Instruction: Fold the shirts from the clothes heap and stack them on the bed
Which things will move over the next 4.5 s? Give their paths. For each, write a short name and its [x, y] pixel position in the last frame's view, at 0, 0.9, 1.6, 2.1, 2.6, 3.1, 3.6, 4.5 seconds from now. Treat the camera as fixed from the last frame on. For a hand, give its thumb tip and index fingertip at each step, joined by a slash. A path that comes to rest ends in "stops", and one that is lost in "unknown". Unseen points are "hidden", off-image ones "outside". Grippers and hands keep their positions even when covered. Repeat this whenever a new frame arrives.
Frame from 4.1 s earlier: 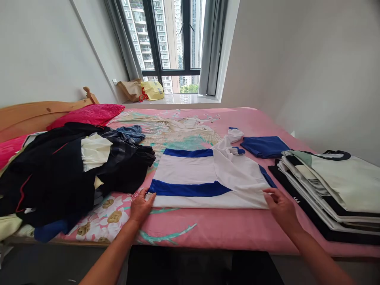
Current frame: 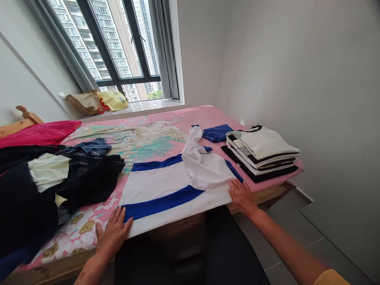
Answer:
white long-sleeved shirt with blue trim: [178, 186] [190, 176] [191, 171] [189, 181] stops
right hand: [229, 191]/[226, 182] [200, 197]/[191, 192] [200, 196]/[192, 189] [198, 204]/[190, 193] stops

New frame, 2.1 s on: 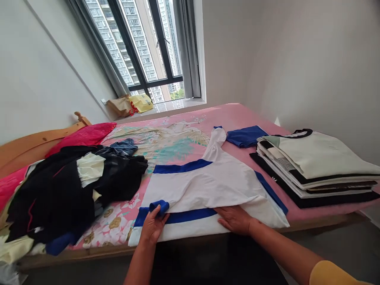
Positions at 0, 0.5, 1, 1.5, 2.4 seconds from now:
left hand: [159, 205]/[157, 200] [154, 202]/[152, 200] [158, 205]/[152, 205] [156, 203]/[152, 208] [163, 187]/[159, 188]

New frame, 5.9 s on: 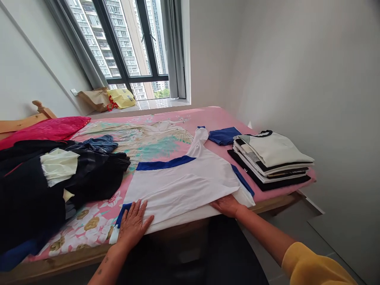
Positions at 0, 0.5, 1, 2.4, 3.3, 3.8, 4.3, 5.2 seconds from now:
white long-sleeved shirt with blue trim: [187, 186] [187, 186] [187, 186] [186, 177] [185, 182] [187, 176] [186, 180] [190, 178]
left hand: [150, 216]/[146, 202] [162, 199]/[168, 194] [197, 186]/[196, 176] [201, 177]/[203, 174] [190, 187]/[191, 180] [190, 187]/[191, 181] [235, 182]/[236, 182] [214, 174]/[218, 171]
right hand: [211, 202]/[209, 188] [236, 204]/[231, 199] [218, 201]/[217, 188] [249, 187]/[245, 186] [227, 180]/[231, 184] [246, 177]/[244, 179] [255, 204]/[250, 196] [257, 199]/[255, 198]

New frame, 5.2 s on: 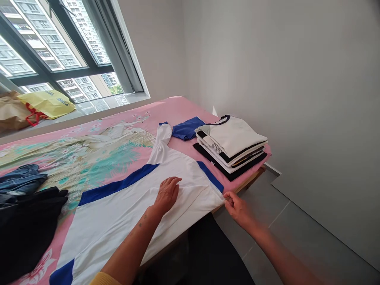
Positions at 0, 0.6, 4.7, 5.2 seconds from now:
white long-sleeved shirt with blue trim: [148, 203] [146, 210] [159, 222] [159, 219]
left hand: [177, 186]/[182, 181] [151, 194]/[155, 190] [54, 262]/[61, 260] [64, 241]/[62, 241]
right hand: [225, 200]/[224, 198] [181, 208]/[180, 194] unknown

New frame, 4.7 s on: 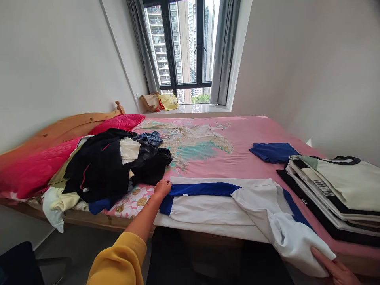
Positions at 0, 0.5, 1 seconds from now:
left hand: [170, 183]/[170, 185] [174, 176]/[172, 176] [257, 251]/[251, 205]

